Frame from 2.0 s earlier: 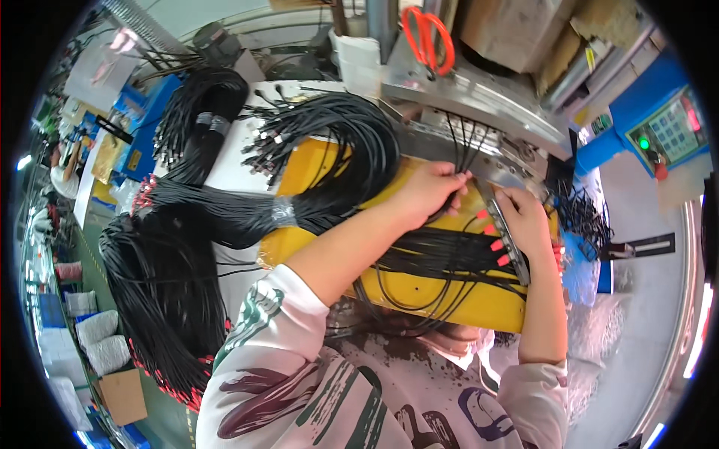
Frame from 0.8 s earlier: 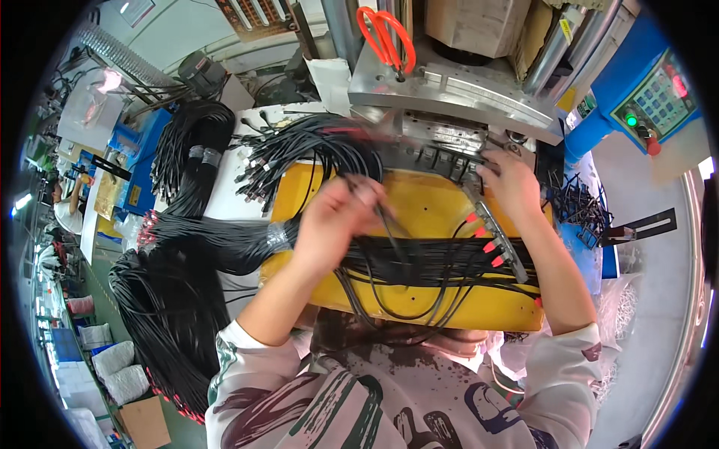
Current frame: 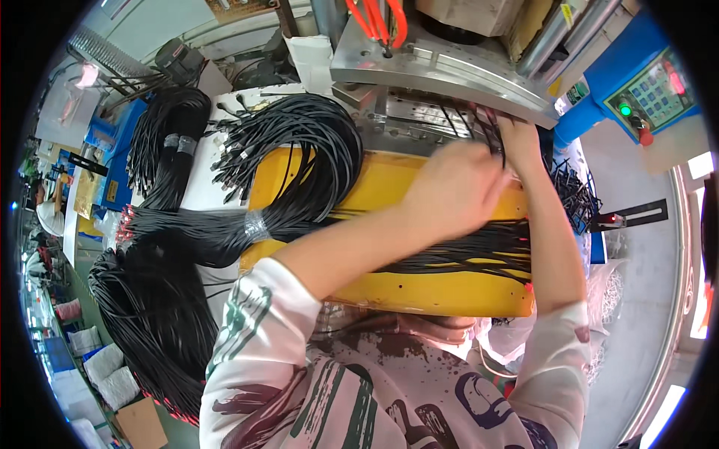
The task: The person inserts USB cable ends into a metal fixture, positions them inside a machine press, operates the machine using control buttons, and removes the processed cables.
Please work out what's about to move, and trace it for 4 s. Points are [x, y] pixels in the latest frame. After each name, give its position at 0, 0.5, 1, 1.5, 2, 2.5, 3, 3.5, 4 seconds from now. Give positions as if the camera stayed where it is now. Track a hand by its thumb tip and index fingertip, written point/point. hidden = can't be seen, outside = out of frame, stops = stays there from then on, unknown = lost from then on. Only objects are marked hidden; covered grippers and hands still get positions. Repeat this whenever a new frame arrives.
set of four black USB cables: [477, 152] [446, 170] [441, 171] stops
bundle of red-tipped black cables: [461, 249] [461, 249] [461, 249] [461, 249] [461, 249] [447, 255] [445, 224] [448, 235] [455, 244]
left hand: [501, 187]/[483, 183] [448, 110]/[417, 82] [382, 279]/[393, 236] [318, 282]/[341, 246] [350, 283]/[373, 245] [423, 268]/[412, 245] [420, 224]/[418, 214] [410, 214]/[401, 212] [409, 234]/[380, 245]
right hand: [496, 113]/[496, 109] [455, 90]/[465, 77] [470, 279]/[465, 257] [489, 302]/[484, 275] [485, 298]/[487, 272] [493, 250]/[496, 252] [538, 232]/[541, 206] [475, 231]/[491, 218] [483, 222]/[466, 228]

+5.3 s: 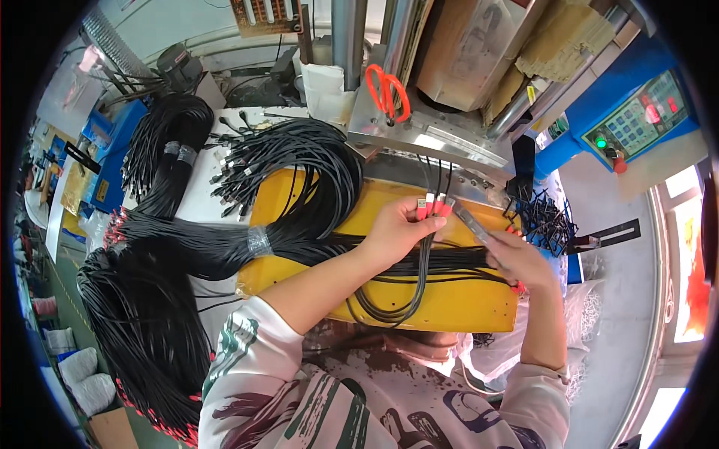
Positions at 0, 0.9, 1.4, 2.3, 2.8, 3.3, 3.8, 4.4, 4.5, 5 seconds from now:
metal fixture bar: hidden hidden hidden hidden hidden hidden hidden hidden [446, 153] [447, 179]
metal fixture bar: [477, 230] [445, 192] [440, 199] [465, 233] [471, 244] stops
set of four black USB cables: [436, 183] [436, 183] [436, 183] [436, 183] [420, 200] [420, 201] [419, 201] [422, 187] [426, 189] [437, 244]
set of four black USB cables: [424, 269] [416, 283] [418, 282] [424, 296] [419, 295] [420, 293] [421, 294] stops
left hand: [442, 220]/[445, 214] [442, 221]/[444, 228] [436, 216]/[439, 226] [424, 173]/[424, 167] [426, 205]/[427, 215] [430, 204]/[430, 211] [418, 203]/[424, 203] [431, 144]/[436, 143] [430, 137]/[434, 138] [433, 217]/[447, 224]
right hand: [484, 239]/[484, 236] [453, 226]/[458, 197] [452, 229]/[459, 201] [472, 246]/[474, 228] [462, 212]/[458, 203] [468, 211]/[462, 202] [464, 212]/[462, 203] [496, 114]/[488, 108] [495, 113]/[487, 107] [463, 172]/[466, 173]

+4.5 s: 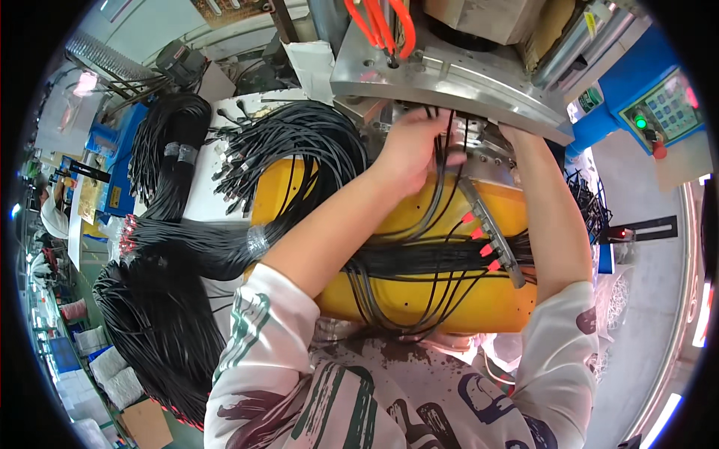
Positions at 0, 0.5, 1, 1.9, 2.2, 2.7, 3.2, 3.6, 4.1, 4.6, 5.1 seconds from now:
metal fixture bar: [466, 128] [466, 164] [433, 154] [419, 154] [419, 154] [419, 154] [419, 154] [419, 154] hidden hidden hidden
set of four black USB cables: [442, 174] [453, 241] [374, 236] hidden hidden hidden hidden hidden hidden hidden hidden
set of four black USB cables: [443, 290] [443, 290] [443, 290] [466, 135] [442, 198] [452, 179] stops
bundle of red-tipped black cables: [425, 257] [425, 257] [425, 257] [425, 257] [425, 257] [425, 257] [425, 257] [425, 257] [425, 257] [476, 252] [468, 237]
clump of black plastic scraps: [586, 204] [586, 204] [586, 204] [586, 204] [586, 204] [586, 204] [586, 204] [586, 204] [586, 204] [586, 204] [566, 202]
left hand: [445, 110]/[451, 111] [451, 206]/[468, 215] [375, 219]/[387, 221] [495, 153]/[480, 159] [467, 133]/[444, 116] [452, 185]/[438, 148] [348, 312]/[352, 277] [335, 294]/[326, 257] [338, 292]/[334, 257] [466, 272]/[462, 228] [421, 251]/[417, 232]
right hand: [520, 81]/[510, 73] [486, 151]/[490, 151] [458, 162]/[460, 155] [491, 96]/[499, 85] [473, 101]/[483, 88] [470, 117]/[479, 111] [477, 334]/[472, 312] [491, 312]/[496, 285] [489, 312]/[499, 283] [487, 317]/[502, 282] [554, 207]/[573, 194]

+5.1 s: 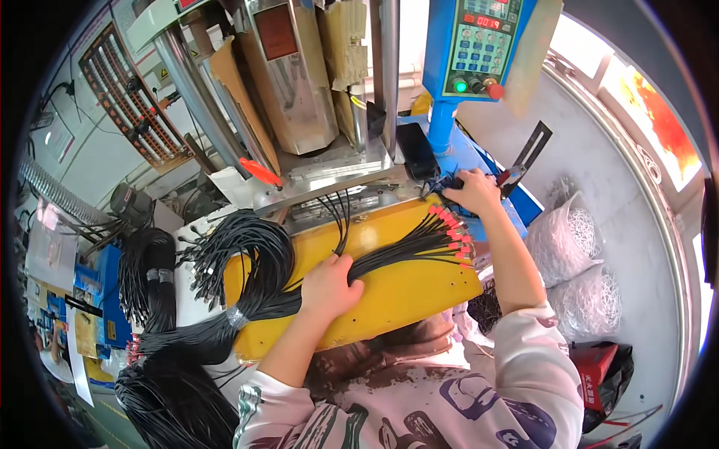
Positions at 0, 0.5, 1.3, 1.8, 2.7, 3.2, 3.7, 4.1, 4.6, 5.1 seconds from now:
bundle of red-tipped black cables: [382, 256] [383, 258] [373, 250] [373, 250] [372, 250] [369, 252] [371, 252] [373, 251] [377, 249] [359, 258]
clump of black plastic scraps: [458, 189] [496, 302] [493, 309] stops
left hand: [354, 283]/[345, 272] [355, 277]/[346, 264] [349, 269]/[335, 254] unknown
right hand: [449, 198]/[463, 179] [516, 294]/[528, 282] [464, 268]/[480, 258] [471, 269]/[481, 257] [465, 257]/[463, 262] [462, 265]/[469, 271] [449, 276]/[463, 264] [462, 274]/[469, 271] [461, 260]/[459, 261] [417, 283]/[428, 255]

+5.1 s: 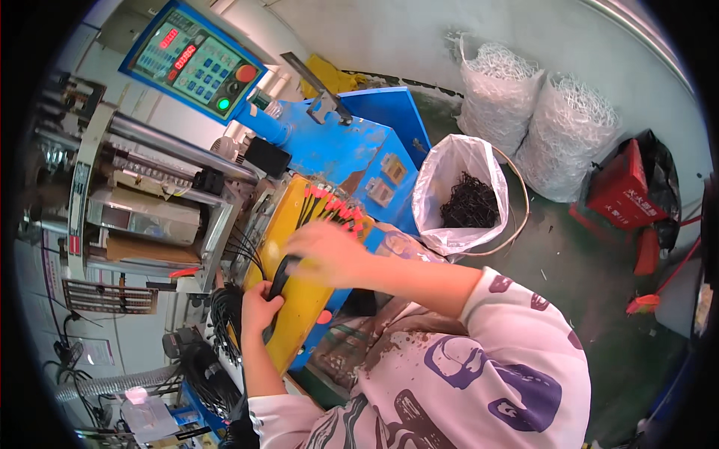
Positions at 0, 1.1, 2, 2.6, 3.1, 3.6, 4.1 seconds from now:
metal fixture bar: hidden [243, 256] [246, 252] [237, 239] [240, 242] stops
bundle of red-tipped black cables: [288, 265] [245, 293] [232, 287] stops
left hand: [277, 297]/[275, 292] [264, 289]/[267, 289] [270, 254]/[275, 247] [268, 256]/[273, 251] [267, 255]/[275, 255] [263, 257]/[271, 255] [262, 259]/[270, 253]
right hand: [303, 262]/[293, 236] [289, 280]/[289, 268] [260, 228]/[259, 218] [263, 227]/[266, 228] [266, 242]/[262, 233] stops

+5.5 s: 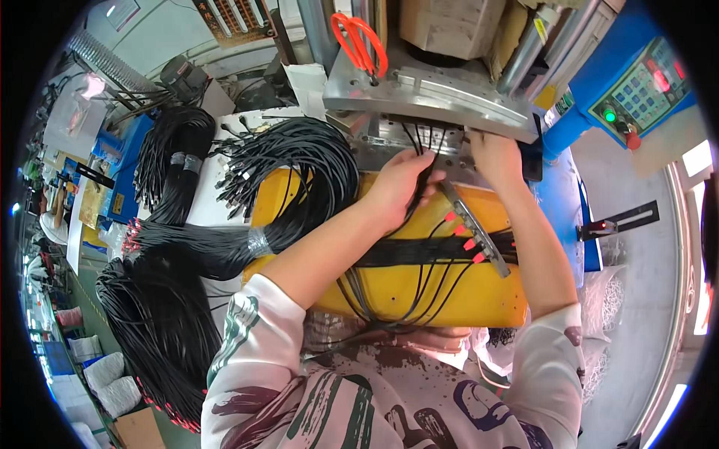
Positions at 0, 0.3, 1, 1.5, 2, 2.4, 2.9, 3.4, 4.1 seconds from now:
metal fixture bar: hidden [459, 138] [419, 149] [377, 151] stops
set of four black USB cables: [425, 177] [422, 170] [307, 178] hidden hidden hidden hidden hidden hidden
set of four black USB cables: [433, 286] [433, 286] [433, 286] [433, 284] [443, 145] [433, 151] [437, 189] [425, 193] [425, 193]
black plastic runner: hidden hidden [406, 168] [563, 209] stops
left hand: [432, 156]/[436, 163] [434, 142]/[439, 145] [296, 160]/[306, 161] [425, 243]/[417, 235] [470, 161]/[458, 167] [454, 155]/[441, 154] [435, 145]/[415, 120] [424, 268]/[427, 255] [335, 300]/[331, 261]
right hand: [477, 136]/[479, 131] [488, 104]/[480, 102] [452, 164]/[456, 157] [503, 248]/[513, 240] [470, 110]/[477, 101] [470, 112]/[479, 101] [451, 115]/[457, 103] [447, 141]/[452, 125] [474, 323]/[476, 291]

